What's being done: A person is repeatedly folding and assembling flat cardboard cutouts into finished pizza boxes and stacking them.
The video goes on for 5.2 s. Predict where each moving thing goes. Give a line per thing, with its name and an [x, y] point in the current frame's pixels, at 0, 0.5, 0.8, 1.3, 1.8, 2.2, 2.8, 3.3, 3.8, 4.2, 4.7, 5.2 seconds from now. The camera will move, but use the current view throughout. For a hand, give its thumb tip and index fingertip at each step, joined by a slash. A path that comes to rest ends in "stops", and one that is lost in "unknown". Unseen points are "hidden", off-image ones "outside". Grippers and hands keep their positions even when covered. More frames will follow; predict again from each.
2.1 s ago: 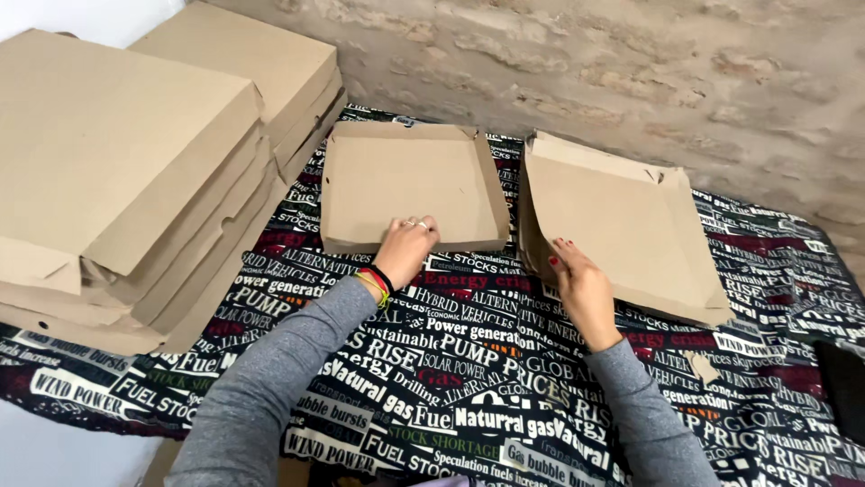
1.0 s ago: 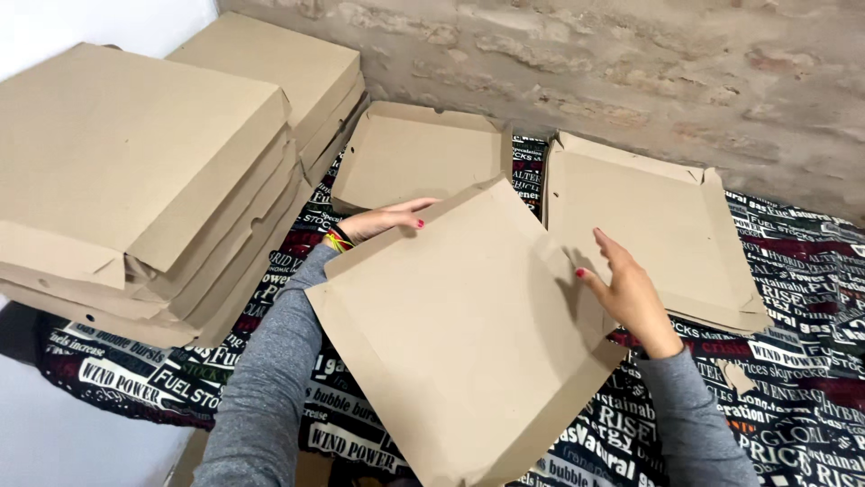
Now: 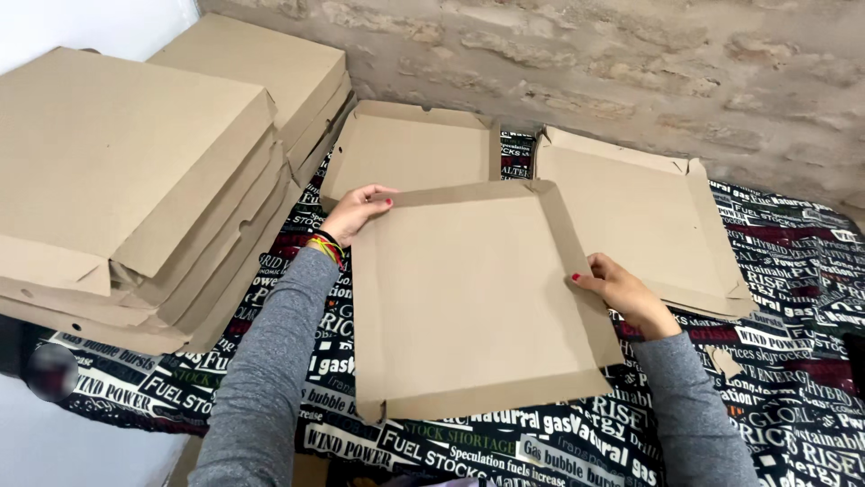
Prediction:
cardboard pizza box half: [478, 298] [474, 355] [475, 355] [468, 353] [513, 261] [491, 297] [527, 210] [470, 274] [480, 312] [481, 319] [473, 330] [473, 328]
left hand: [395, 205]/[398, 190] [420, 233]/[426, 224] [422, 232]/[429, 222] [416, 217]/[423, 209] [385, 207]/[405, 192] [405, 205]/[404, 179] [401, 188]/[400, 172] [389, 187]/[380, 167] [415, 208]/[411, 190] [422, 210]/[416, 193] [424, 209]/[419, 192] [395, 168]/[426, 183]
right hand: [570, 282]/[576, 275] [594, 253]/[594, 246] [593, 249]/[585, 241] [579, 259]/[574, 251] [645, 260]/[644, 249] [584, 270]/[585, 254] [611, 242]/[623, 241] [600, 255]/[591, 237] [603, 248]/[603, 232] [600, 239]/[599, 231] [587, 248]/[577, 232] [586, 270]/[578, 263]

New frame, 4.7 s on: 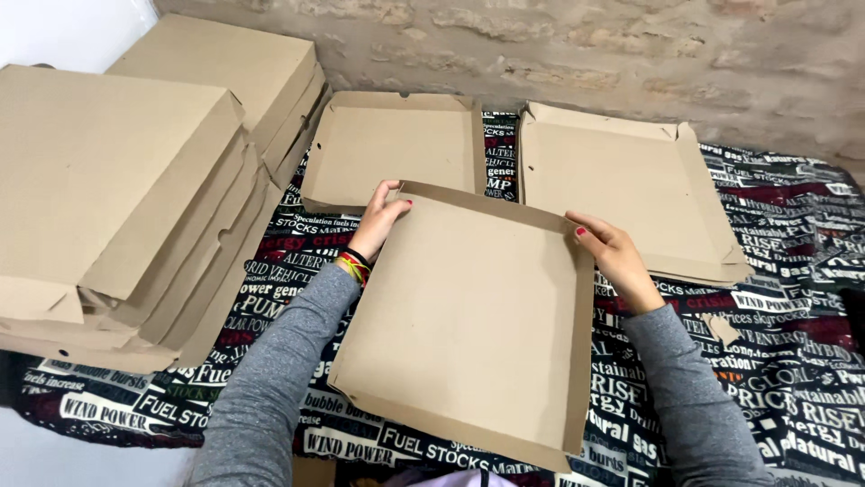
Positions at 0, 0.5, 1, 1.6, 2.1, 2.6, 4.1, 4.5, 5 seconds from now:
cardboard pizza box half: [470, 319] [470, 318] [516, 259] [475, 319] [472, 325] [471, 324] [638, 208] [634, 128] [443, 295]
folded cardboard pizza box tray with notch: [396, 149] [396, 149] [377, 149] [386, 147] [386, 147] [386, 147] [387, 191] [404, 290] [404, 290]
left hand: [410, 201]/[404, 183] [375, 161]/[409, 174] [397, 219]/[395, 210] [420, 216]/[406, 173] [407, 210]/[401, 180] [422, 212]/[414, 175] [383, 251]/[412, 246] [401, 345]/[411, 310] [222, 355]/[281, 257]
right hand: [579, 227]/[568, 211] [580, 249]/[572, 242] [631, 242]/[625, 232] [594, 218]/[569, 223] [609, 205]/[569, 215] [590, 218]/[563, 212] [722, 287]/[735, 262] [742, 251]/[816, 216] [587, 322]/[611, 302]

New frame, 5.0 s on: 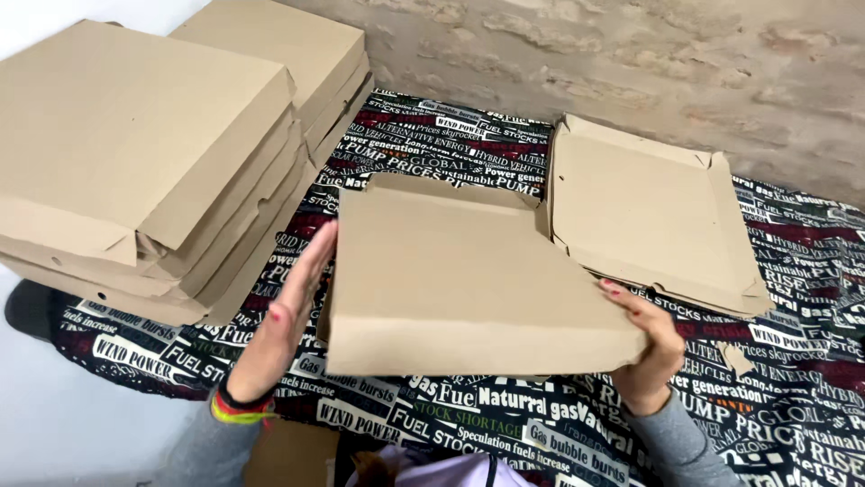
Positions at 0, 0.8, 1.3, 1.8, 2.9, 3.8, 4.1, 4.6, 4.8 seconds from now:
cardboard pizza box half: [466, 287] [447, 247] [447, 247] [445, 247] [446, 225] [468, 227] [435, 154] hidden hidden
folded cardboard pizza box tray with notch: [453, 196] [453, 196] [443, 252] [442, 250] [441, 230] [470, 214] [434, 109] [16, 98] [42, 114]
left hand: [275, 307]/[326, 228] [350, 311]/[353, 263] [349, 304]/[352, 262] [347, 299]/[349, 273] [323, 310]/[314, 265] [324, 280]/[307, 223] [256, 195]/[174, 106] [23, 199]/[43, 174] outside/[16, 193]
right hand: [604, 329]/[631, 312] [534, 361]/[531, 323] [529, 367]/[519, 348] [529, 358]/[521, 337] [540, 334]/[554, 281] [547, 341]/[578, 286] [558, 341]/[601, 272] [617, 379]/[636, 330] [642, 384]/[662, 341]

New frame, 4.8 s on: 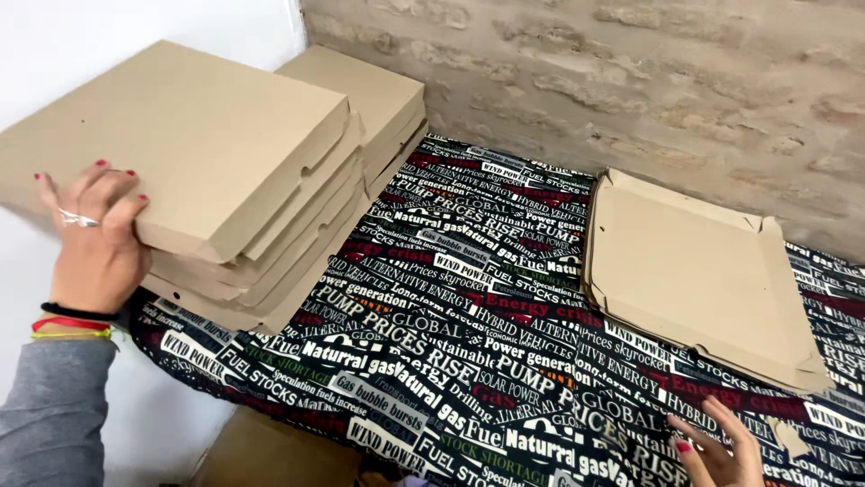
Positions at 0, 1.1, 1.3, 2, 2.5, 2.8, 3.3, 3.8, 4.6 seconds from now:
folded cardboard pizza box tray with notch: [176, 142] [197, 141] [194, 142] [240, 143] stops
cardboard pizza box cutout with holes: [696, 277] [696, 277] [696, 277] [696, 277] [696, 277] [696, 277] [693, 268] [703, 264] [727, 234]
left hand: [113, 222]/[142, 202] [247, 219]/[212, 196] [262, 222]/[211, 194] [475, 325]/[480, 283] [574, 307]/[575, 287] [568, 308]/[571, 292] [561, 307]/[571, 291] [565, 300]/[572, 289] [616, 320]/[616, 301]
right hand: [682, 451]/[705, 406] [676, 464]/[685, 421] [673, 466]/[681, 420] [631, 343]/[635, 314] [627, 315]/[623, 304] [619, 321]/[622, 304] [617, 322]/[618, 303] [631, 295]/[633, 293] [765, 273]/[758, 264]

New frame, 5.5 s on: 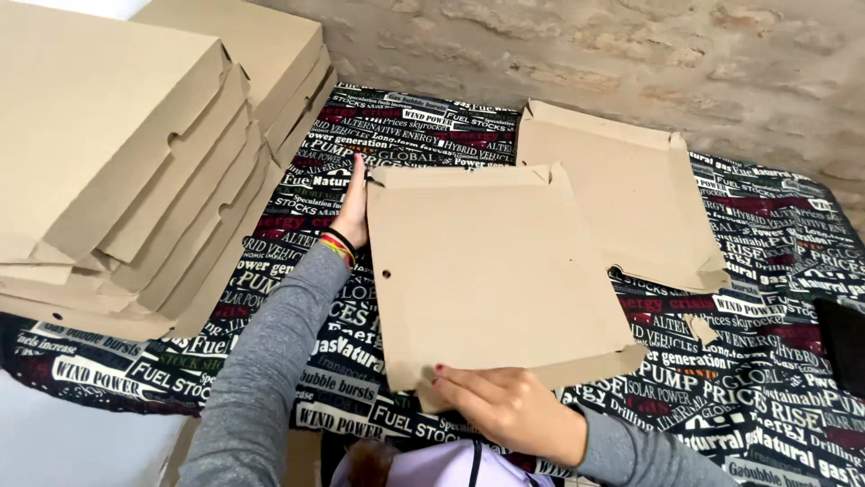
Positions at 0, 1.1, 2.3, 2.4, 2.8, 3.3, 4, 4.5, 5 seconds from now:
cardboard pizza box cutout with holes: [493, 277] [471, 337] [451, 246] [430, 250] [424, 291] [419, 288] [471, 312] [467, 314] [499, 236]
left hand: [354, 155]/[405, 174] [419, 210]/[422, 195] [368, 182]/[361, 164] [349, 178]/[345, 166] [364, 189]/[369, 176] [350, 182]/[357, 170] [409, 197]/[414, 188] [411, 196]/[417, 187] [372, 161]/[401, 171]
right hand: [460, 395]/[438, 382] [588, 220]/[565, 218] [571, 304]/[565, 290] [551, 318]/[542, 298] [557, 270]/[562, 264] [521, 218]/[531, 186] [574, 200]/[557, 198] [552, 220]/[547, 195] [628, 223]/[620, 213]

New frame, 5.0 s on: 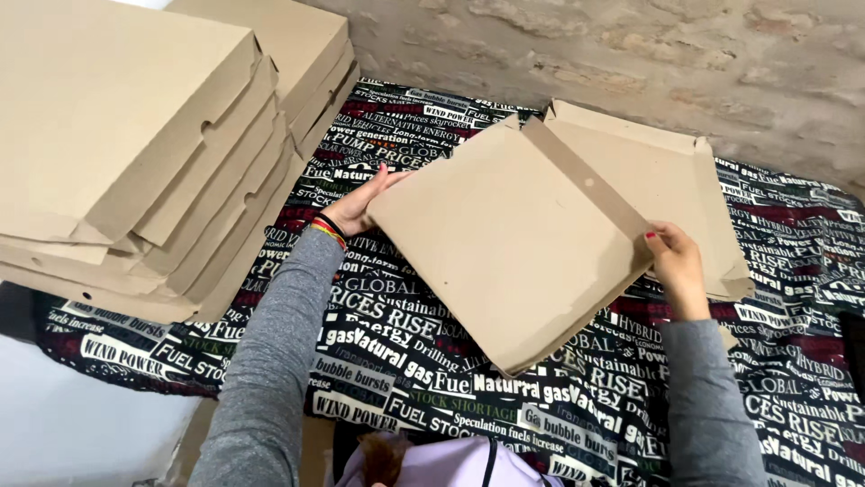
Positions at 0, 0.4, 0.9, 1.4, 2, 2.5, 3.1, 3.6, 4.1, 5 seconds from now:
cardboard pizza box cutout with holes: [511, 243] [477, 274] [521, 250] [490, 249] [473, 313] [469, 318] [458, 329] [454, 332] [449, 334] [429, 298]
left hand: [385, 163]/[414, 173] [396, 196]/[394, 163] [395, 164]/[429, 173] [385, 186]/[386, 164] [411, 202]/[418, 184] [412, 203]/[419, 187] [521, 254]/[538, 224] [546, 240]/[552, 238] [549, 245]/[550, 243] [517, 207]/[517, 203]
right hand: [645, 236]/[637, 225] [603, 301]/[589, 301] [618, 273]/[628, 260] [585, 382]/[531, 321] [593, 232]/[587, 217] [592, 230]/[574, 225] [573, 237]/[566, 231] [565, 241]/[564, 231] [558, 241]/[548, 230] [518, 293]/[518, 268]

